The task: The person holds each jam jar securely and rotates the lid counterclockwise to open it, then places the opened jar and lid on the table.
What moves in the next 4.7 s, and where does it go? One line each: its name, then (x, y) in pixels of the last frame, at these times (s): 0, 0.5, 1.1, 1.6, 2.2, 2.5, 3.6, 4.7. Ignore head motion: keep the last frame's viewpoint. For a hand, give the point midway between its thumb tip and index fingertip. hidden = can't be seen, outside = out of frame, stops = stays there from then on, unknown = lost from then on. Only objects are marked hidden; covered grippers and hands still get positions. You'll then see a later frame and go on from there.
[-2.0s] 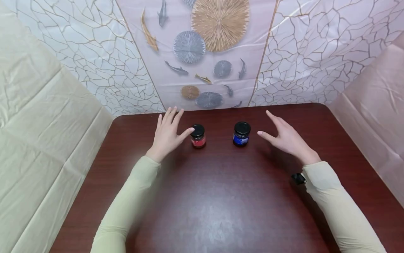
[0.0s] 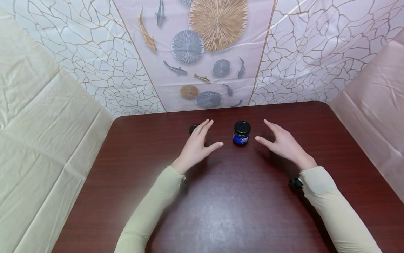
glass jam jar with blue label: (241, 137) (241, 137) (241, 137) (241, 137) (242, 136) (242, 136) (242, 137) (242, 127)
black jar lid with white inside: (242, 127) (242, 127) (242, 127) (242, 127) (242, 127) (243, 127) (243, 127) (245, 118)
left hand: (221, 131) (231, 134) (235, 133) (237, 133) (242, 135) (243, 136) (246, 134) (247, 126)

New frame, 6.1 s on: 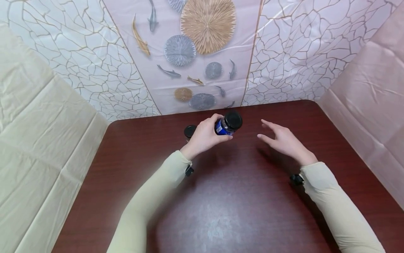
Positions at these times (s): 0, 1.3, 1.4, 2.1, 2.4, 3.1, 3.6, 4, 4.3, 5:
glass jam jar with blue label: (225, 126) (222, 143) stops
black jar lid with white inside: (234, 120) (232, 139) (231, 140) (231, 140) (231, 139) (232, 139) (234, 138) stops
left hand: (232, 127) (228, 145) (228, 145) (227, 146) (228, 146) (228, 145) (230, 144) stops
right hand: (263, 128) (255, 127) (253, 127) (246, 130) (243, 133) (237, 140) stops

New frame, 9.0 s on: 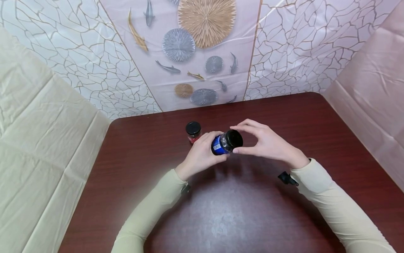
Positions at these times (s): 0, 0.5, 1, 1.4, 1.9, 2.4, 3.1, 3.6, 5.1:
black jar lid with white inside: (234, 139) (236, 140) (235, 140) (235, 140) (234, 140) (234, 141) (234, 140) (236, 139) (242, 128)
right hand: (237, 140) (237, 141) (237, 140) (236, 141) (235, 141) (234, 144) (234, 142) (236, 142) (243, 131)

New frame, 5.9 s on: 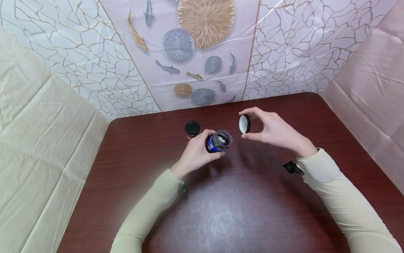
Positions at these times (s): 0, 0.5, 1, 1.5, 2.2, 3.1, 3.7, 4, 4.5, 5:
black jar lid with white inside: (244, 124) (249, 121) (258, 119) (265, 120) (270, 123) (275, 126) (276, 126) (277, 126) (277, 128) (278, 129)
right hand: (245, 126) (250, 123) (258, 120) (266, 121) (271, 123) (276, 125) (278, 125) (280, 126) (280, 128) (282, 129)

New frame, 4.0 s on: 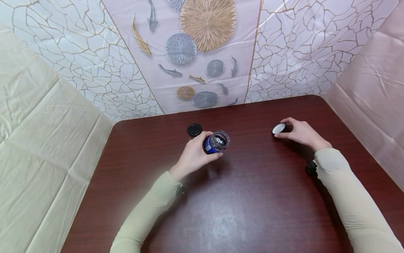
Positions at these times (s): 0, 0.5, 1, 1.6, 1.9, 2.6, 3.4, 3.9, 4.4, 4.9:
glass jam jar with blue label: (216, 142) (215, 142) (216, 140) (211, 134) (202, 126) (168, 114) (134, 117) (128, 123) (129, 131) (132, 133)

